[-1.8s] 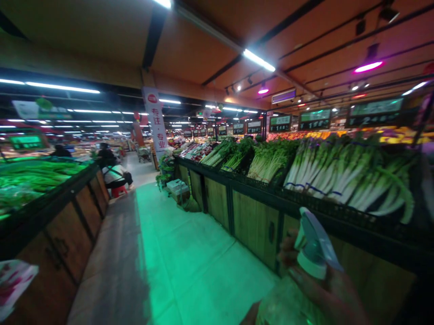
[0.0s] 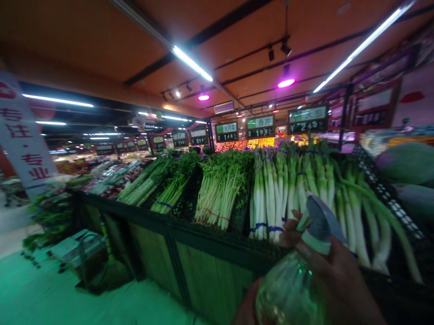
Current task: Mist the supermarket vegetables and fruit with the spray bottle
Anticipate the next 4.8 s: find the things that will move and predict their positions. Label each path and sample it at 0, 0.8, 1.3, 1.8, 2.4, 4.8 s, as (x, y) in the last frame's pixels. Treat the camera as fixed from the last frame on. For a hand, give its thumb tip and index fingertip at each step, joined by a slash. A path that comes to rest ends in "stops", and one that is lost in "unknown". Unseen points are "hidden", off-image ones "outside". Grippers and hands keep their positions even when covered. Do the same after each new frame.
clear plastic spray bottle: (298, 275) (302, 247) (257, 235) (227, 236) (197, 233) (167, 201)
left hand: (277, 278)/(294, 290) (289, 307)/(306, 243) (260, 290)/(260, 242) (227, 281)/(226, 247) (197, 273)/(200, 243) (158, 213)/(166, 212)
right hand: (292, 239)/(285, 225) (305, 204)/(314, 199) (252, 198)/(261, 190) (216, 202)/(225, 193) (185, 202)/(195, 194) (160, 184)/(165, 180)

